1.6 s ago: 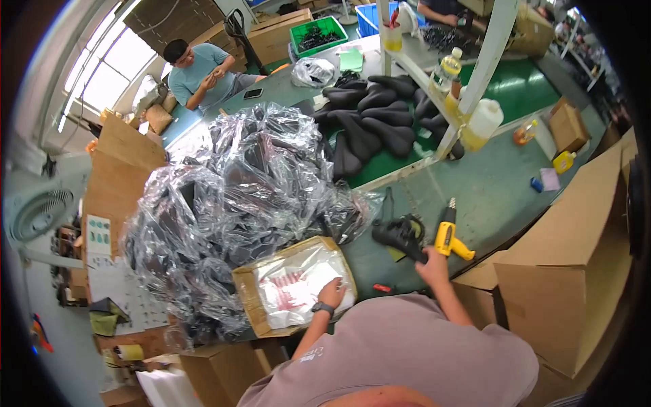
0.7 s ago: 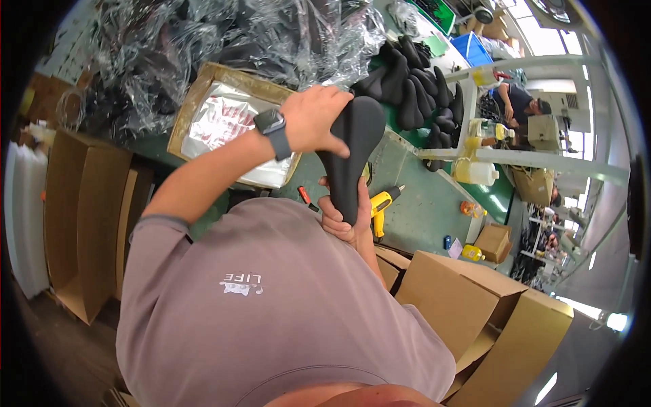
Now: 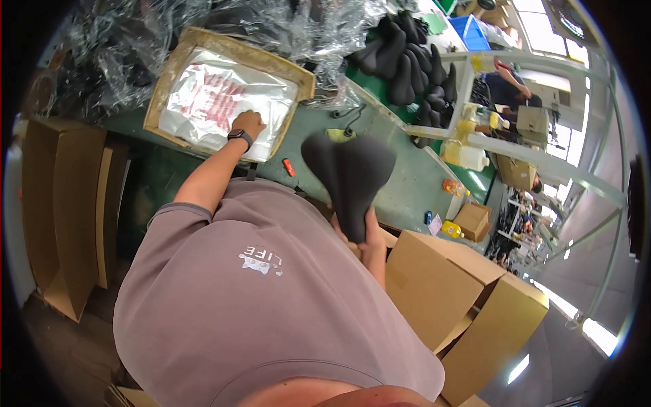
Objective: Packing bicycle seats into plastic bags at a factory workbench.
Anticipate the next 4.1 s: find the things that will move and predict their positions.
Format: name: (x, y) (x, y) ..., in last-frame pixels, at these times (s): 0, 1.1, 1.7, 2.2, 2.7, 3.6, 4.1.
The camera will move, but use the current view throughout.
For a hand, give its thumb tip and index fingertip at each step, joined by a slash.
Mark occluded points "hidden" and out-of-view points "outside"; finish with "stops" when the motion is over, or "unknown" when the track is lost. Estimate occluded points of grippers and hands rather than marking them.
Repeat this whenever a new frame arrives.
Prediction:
black bicycle seat: (349, 178) (309, 127) (256, 99) (265, 70) hidden hidden hidden
clear plastic bag with red print: (226, 104) (224, 102) (204, 111) (271, 59) hidden hidden hidden
black bicycle seat: (403, 83) (403, 83) (403, 83) (403, 83) (403, 83) (401, 90) (393, 103)
left hand: (264, 125)/(257, 122) (252, 117)/(251, 117) (176, 108)/(186, 108) (253, 129)/(253, 96) unknown
right hand: (373, 207)/(335, 199) (294, 160)/(304, 151) (269, 149)/(271, 125) (265, 140)/(281, 108) (290, 179)/(298, 155) (401, 74)/(416, 72) (408, 110)/(410, 117)

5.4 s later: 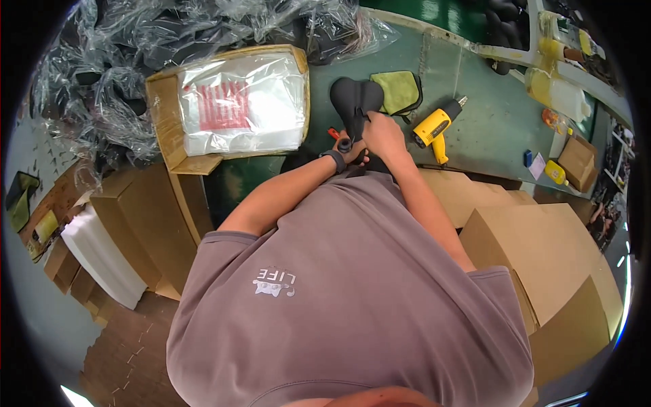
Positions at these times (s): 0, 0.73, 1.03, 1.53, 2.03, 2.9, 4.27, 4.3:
black bicycle seat: (355, 107) (355, 107) (354, 106) (350, 107) (345, 113) (365, 148) (270, 106) (266, 111)
clear plastic bag with red print: (242, 107) (242, 107) (242, 107) (242, 107) (242, 107) (242, 107) (218, 109) (214, 107)
black metal hand tool: (354, 130) (354, 102) (361, 122) (349, 103) (386, 80) stops
left hand: (372, 140)/(366, 140) (375, 139)/(368, 146) (372, 139)/(362, 139) (370, 139)/(363, 143) (348, 150)/(346, 144) (286, 156)/(282, 151) (243, 88)/(248, 86) (236, 87)/(242, 83)
right hand: (370, 123)/(370, 118) (368, 95)/(371, 94) (370, 112)/(371, 110) (367, 97)/(367, 97) (401, 70)/(413, 63) (380, 152)/(366, 155) (298, 139)/(304, 115) (289, 135)/(293, 107)

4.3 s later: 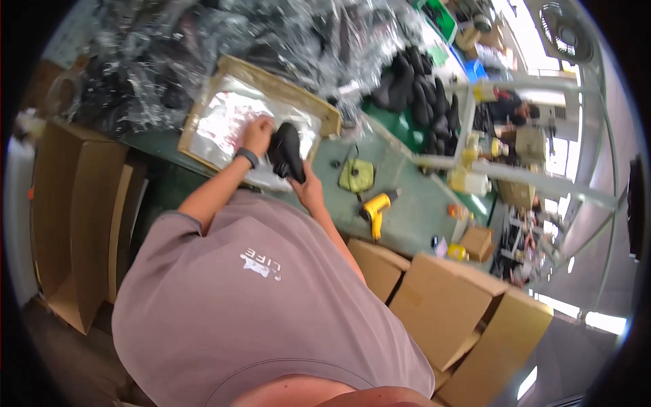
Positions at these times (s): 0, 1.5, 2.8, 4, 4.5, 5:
black bicycle seat: hidden (384, 97) (385, 120) (421, 181) (395, 207) (373, 217)
left hand: (271, 122)/(272, 123) (304, 219)/(308, 212) (520, 170)/(512, 163) (396, 169)/(406, 138) (356, 177)/(368, 161) (334, 199)/(337, 178)
right hand: (291, 179)/(304, 158) (340, 214)/(347, 202) (378, 123)/(365, 126) (372, 199)/(397, 188) (370, 233)/(391, 208) (360, 242)/(371, 212)

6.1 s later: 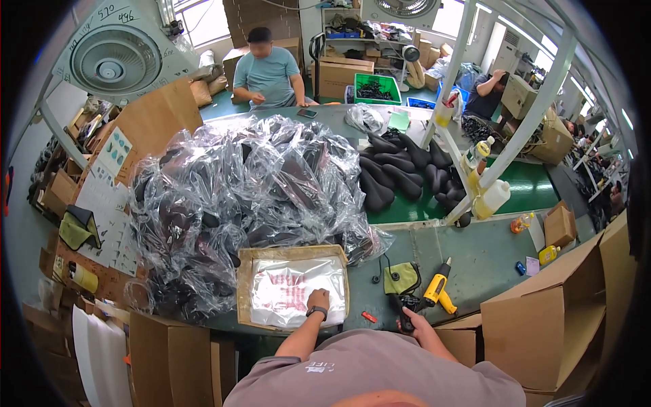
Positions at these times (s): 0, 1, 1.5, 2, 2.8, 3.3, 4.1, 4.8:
black bicycle seat: (404, 310) (300, 292) (292, 251) (159, 186) hidden hidden hidden hidden
clear plastic bag with red print: (295, 292) (283, 297) (294, 245) (160, 186) hidden hidden hidden hidden
black bicycle seat: (375, 191) (375, 191) (375, 191) (375, 191) (375, 191) (368, 195) (401, 288) (375, 283)
left hand: (329, 291)/(326, 292) (257, 285)/(264, 288) (305, 291)/(288, 263) (172, 206)/(165, 206) (349, 298)/(348, 286) (358, 313)/(353, 304) (368, 292)/(371, 312) (355, 289)/(379, 305)
right hand: (403, 308)/(399, 315) (327, 311)/(321, 282) (308, 299)/(303, 270) (354, 320)/(355, 299) (395, 247)/(398, 240) (379, 194)/(379, 199) (415, 288)/(409, 267) (377, 265)/(389, 233)

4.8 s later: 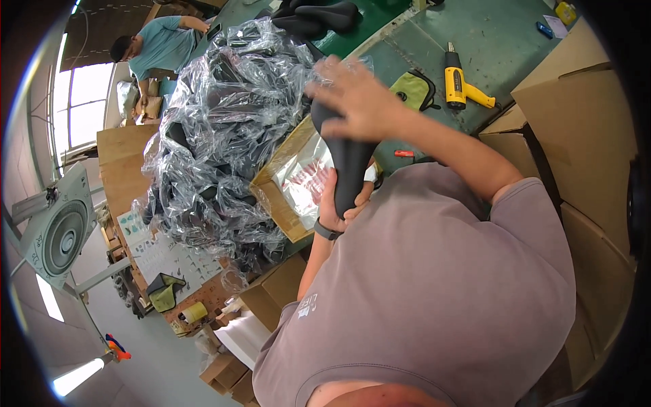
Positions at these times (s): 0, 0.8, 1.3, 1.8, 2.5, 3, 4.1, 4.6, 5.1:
black bicycle seat: (348, 142) (333, 126) (410, 111) (433, 118) (365, 129) (292, 180) (214, 244) hidden hidden
clear plastic bag with red print: (308, 178) (308, 178) (308, 178) (308, 178) (317, 182) (286, 225) (213, 249) hidden hidden
left hand: (327, 166)/(370, 163) (307, 177)/(354, 148) (373, 150)/(373, 151) (358, 156)/(354, 160) (334, 166)/(336, 164) (311, 198)/(318, 195) (227, 245)/(228, 238) (264, 229)/(260, 231) (367, 184)/(359, 174)
right hand: (330, 125)/(312, 83) (400, 66)/(376, 73) (409, 133)/(412, 123) (443, 141)/(451, 113) (389, 144)/(386, 134) (312, 184)/(314, 182) (310, 196)/(293, 178) (380, 188)/(367, 170) (396, 142)/(392, 122)

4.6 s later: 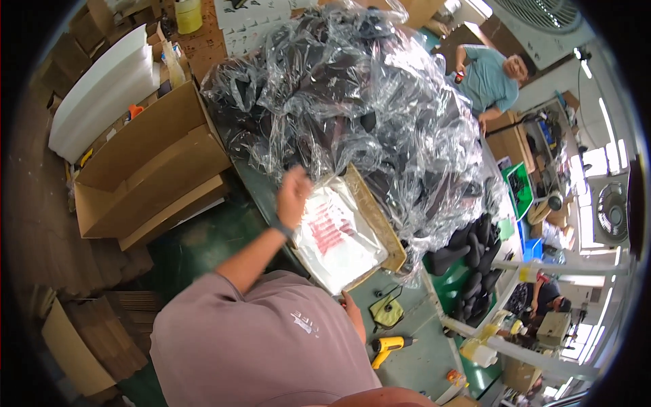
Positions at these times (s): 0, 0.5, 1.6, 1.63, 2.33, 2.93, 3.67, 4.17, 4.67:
bunch of black bicycle seats: hidden (486, 298) (474, 295) (474, 295) (454, 293) stops
black bicycle seat: hidden hidden hidden hidden (485, 295) (468, 278) (485, 277) hidden hidden
black bicycle seat with metal rails: hidden hidden (493, 234) (493, 234) (493, 234) (493, 234) (493, 234) (495, 236) (485, 272)
left hand: (308, 182)/(303, 173) (332, 288)/(339, 279) (368, 307)/(373, 296) (368, 307)/(372, 297) (406, 285)/(415, 276) (419, 246)/(425, 234) (420, 247)/(418, 237) (420, 248)/(422, 235) (420, 245)/(423, 232)
right hand: (334, 306)/(346, 290) (366, 313)/(377, 306) (463, 297)/(458, 296) (462, 299)/(458, 298) (427, 312)/(425, 311) (466, 273)/(473, 275) (486, 246)/(495, 243) (489, 229)/(493, 233) (482, 259)/(484, 265)

